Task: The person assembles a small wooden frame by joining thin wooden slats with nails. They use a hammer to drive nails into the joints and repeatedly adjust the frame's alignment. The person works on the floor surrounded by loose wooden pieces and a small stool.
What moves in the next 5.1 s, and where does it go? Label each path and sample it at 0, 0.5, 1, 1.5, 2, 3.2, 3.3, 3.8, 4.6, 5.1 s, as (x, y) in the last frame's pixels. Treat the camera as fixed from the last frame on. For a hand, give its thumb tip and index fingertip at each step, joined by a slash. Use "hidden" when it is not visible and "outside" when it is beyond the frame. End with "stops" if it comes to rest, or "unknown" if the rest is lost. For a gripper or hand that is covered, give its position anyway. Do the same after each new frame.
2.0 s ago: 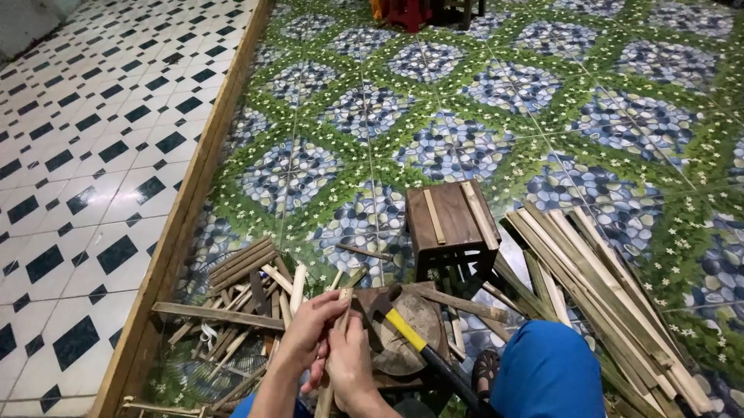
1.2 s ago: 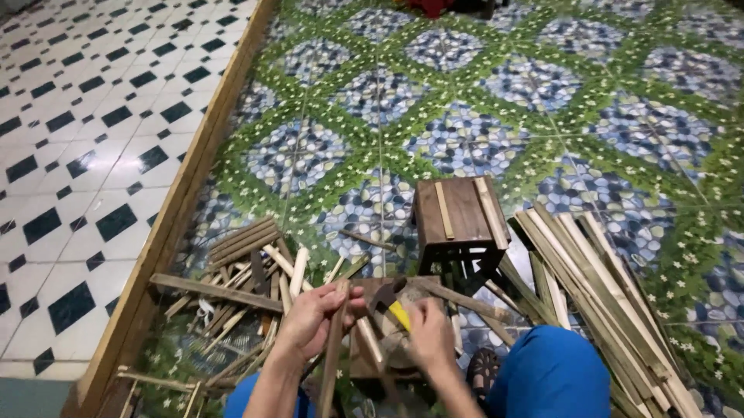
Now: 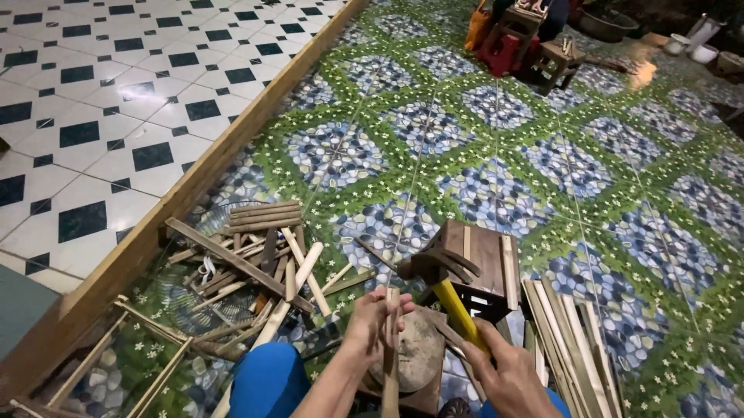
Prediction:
claw hammer with yellow and black handle: (471, 332) (462, 326) (459, 328) (447, 311) (417, 295) (413, 299) (413, 299) (414, 302) (411, 305) (410, 307)
H-shaped wooden slat frame: (392, 377) (390, 391) (389, 389) (392, 382) (387, 365) (385, 350) (384, 350) (383, 353) (379, 351) (373, 351)
single wooden slat: (391, 348) (407, 350) (400, 356) (384, 351) (359, 346) (354, 345) (354, 345) (358, 339) (360, 340) (356, 344)
left hand: (394, 303)/(391, 289) (398, 301)/(376, 289) (396, 307)/(396, 293) (398, 306)/(404, 302) (382, 301)/(378, 289) (381, 294)/(391, 296) (381, 293)/(391, 298) (379, 290)/(385, 283) (386, 296)/(390, 288) (372, 292)/(377, 291)
right hand: (465, 342)/(464, 325) (465, 344)/(464, 309) (459, 345)/(454, 332) (432, 325)/(437, 325) (394, 301)/(398, 293) (390, 299)/(398, 297) stops

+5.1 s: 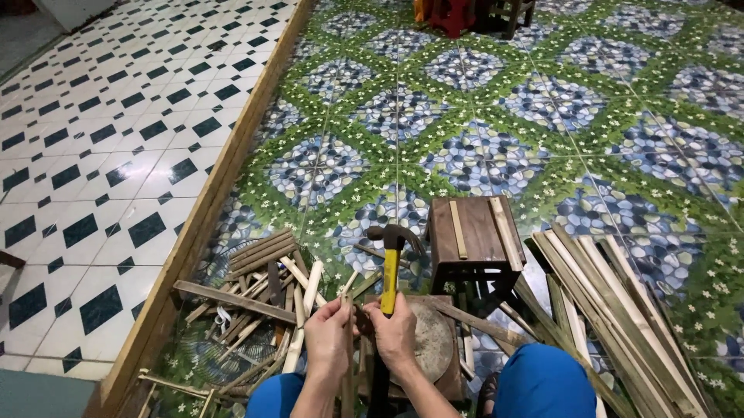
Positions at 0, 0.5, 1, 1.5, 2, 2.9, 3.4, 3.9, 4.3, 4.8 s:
claw hammer with yellow and black handle: (387, 307) (379, 311) (387, 312) (389, 302) (422, 300) (413, 297) (382, 279) (371, 289) (376, 289) (378, 287)
H-shaped wooden slat frame: (366, 360) (365, 364) (370, 367) (366, 360) (375, 346) (373, 349) (372, 343) (372, 362) (374, 379) (377, 375)
single wooden slat: (348, 358) (344, 355) (343, 355) (351, 350) (368, 354) (367, 363) (367, 369) (369, 382) (371, 392) hidden
left hand: (351, 302)/(356, 300) (345, 305)/(346, 297) (348, 305)/(351, 297) (347, 299)/(356, 292) (361, 299)/(361, 287) (365, 303)/(370, 290) (368, 300)/(374, 299) (366, 307)/(372, 294) (371, 305)/(373, 291) (371, 319)/(373, 301)
right hand: (368, 307)/(376, 303) (360, 313)/(365, 306) (366, 312)/(371, 307) (366, 307)/(370, 299) (417, 314)/(421, 309) (403, 307)/(403, 294) (369, 290)/(372, 276) (374, 296)/(368, 286) (376, 294)/(372, 285) (376, 295)/(374, 286)

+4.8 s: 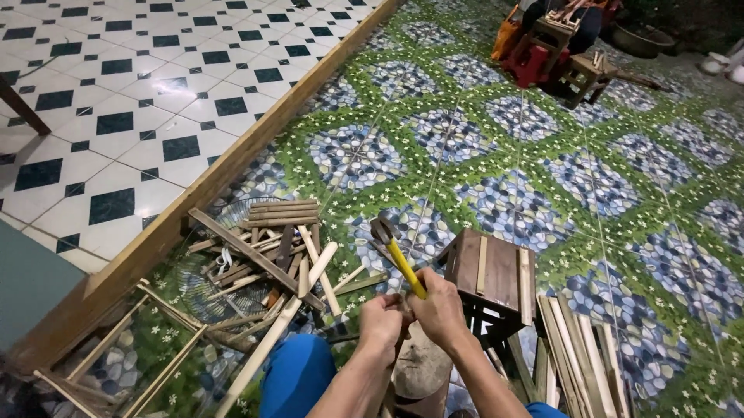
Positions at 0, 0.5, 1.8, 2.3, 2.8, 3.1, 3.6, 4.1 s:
claw hammer with yellow and black handle: (418, 290) (424, 289) (415, 309) (413, 318) stops
left hand: (404, 318)/(410, 302) (406, 317)/(402, 292) (391, 301)/(399, 298) (385, 303)/(384, 304) (390, 311)/(395, 294) (394, 315)/(400, 305) (394, 307)/(397, 307) (394, 304)/(396, 305)
right hand: (415, 297)/(415, 288) (418, 296)/(414, 288) (402, 307)/(407, 305) (402, 318)/(405, 316) stops

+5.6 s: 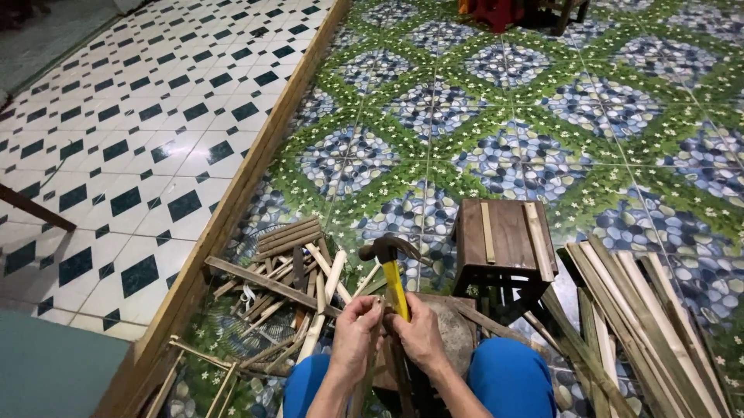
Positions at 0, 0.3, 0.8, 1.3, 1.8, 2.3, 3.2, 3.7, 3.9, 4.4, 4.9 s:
claw hammer with yellow and black handle: (403, 316) (414, 309) (466, 323) (461, 324) (461, 307) (468, 324) outside stops
H-shaped wooden slat frame: (399, 377) (395, 366) (402, 366) (400, 371) (401, 372) (396, 368) (404, 400) outside outside (425, 392) (431, 380)
single wooden slat: (369, 362) (363, 365) hidden hidden hidden hidden hidden hidden hidden hidden (392, 351)
left hand: (380, 305)/(383, 306) (378, 302)/(381, 299) (389, 302)/(392, 292) (397, 300)/(398, 293) (396, 292)/(397, 289) (389, 301)/(396, 291) (407, 336)/(412, 310) (422, 343)/(427, 326) (416, 339)/(413, 319) (382, 330)/(386, 324) (392, 335)/(381, 345)
right hand: (390, 315)/(390, 309) (400, 309)/(398, 305) (449, 333)/(457, 327) (445, 338)/(455, 338) (451, 329)/(457, 322) (459, 339)/(466, 331) (413, 344)/(415, 327) (423, 330)/(425, 335) (427, 325)/(429, 335) (427, 382)/(446, 373) (427, 400)/(422, 390)

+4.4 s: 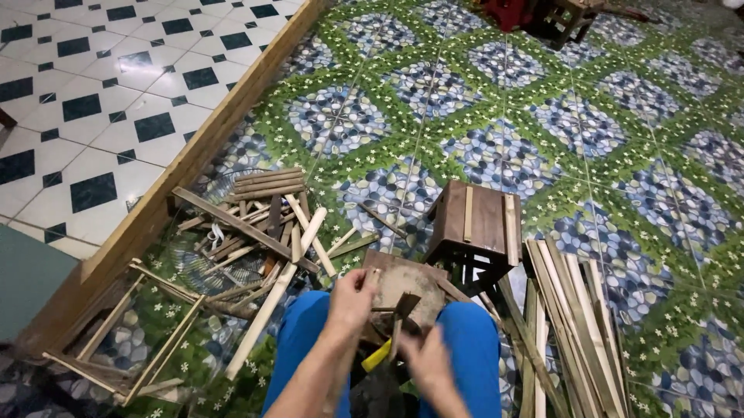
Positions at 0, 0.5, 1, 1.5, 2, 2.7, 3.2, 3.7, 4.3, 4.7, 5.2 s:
H-shaped wooden slat frame: (395, 343) (405, 332) (405, 325) (425, 319) (426, 281) (407, 295) (406, 278) (454, 287) (454, 289) (416, 264) (403, 273)
single wooden slat: hidden (366, 305) (369, 301) (364, 304) (359, 306) (335, 332) (328, 323) (371, 331) (367, 334) (356, 322) (330, 318)
left hand: (376, 278)/(377, 275) (369, 290)/(358, 298) (387, 288)/(382, 295) (397, 275)/(404, 277) (372, 270)/(375, 254) (354, 290)/(353, 275) (354, 272)/(356, 271) (392, 279)/(396, 287) (386, 287)/(395, 278) (371, 268)/(373, 259) (358, 266)/(361, 275)
right hand: (400, 333)/(416, 329) (400, 348)/(394, 340) (402, 330)/(399, 345) (423, 306)/(404, 300) (537, 299)/(509, 292) (506, 257)/(489, 264) (472, 258)/(497, 250) (385, 269)/(396, 258) (381, 273)/(390, 274) (464, 274)/(492, 277) (466, 269)/(462, 270)

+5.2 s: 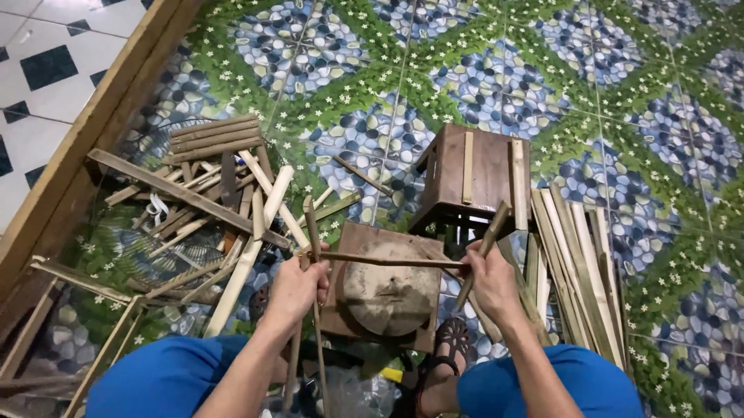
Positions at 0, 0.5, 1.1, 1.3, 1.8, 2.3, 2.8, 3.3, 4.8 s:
H-shaped wooden slat frame: (389, 261) (378, 274) (427, 221) (469, 192) (457, 208) (462, 203) stops
single wooden slat: (295, 337) (280, 349) (261, 296) (261, 277) (269, 264) (241, 263) (222, 262) (204, 257) (309, 269)
T-shaped wooden slat piece: (467, 284) (467, 284) (467, 284) (467, 284) (467, 284) (467, 284) (450, 267) (465, 264) (396, 273)
left hand: (329, 262)/(335, 273) (311, 275)/(314, 271) (283, 227)/(284, 227) (285, 217)/(281, 218) (293, 209)/(289, 203) (239, 176)/(245, 175) (218, 176)/(220, 177) (203, 176)/(211, 179) (320, 273)/(322, 262)
right hand: (471, 253)/(465, 251) (446, 267)/(444, 258) (471, 254)/(474, 256) (499, 235)/(500, 235) (496, 237)/(501, 235) (460, 237)/(459, 230) (460, 261)/(451, 254) (467, 282)/(469, 276) (458, 260)/(452, 244)

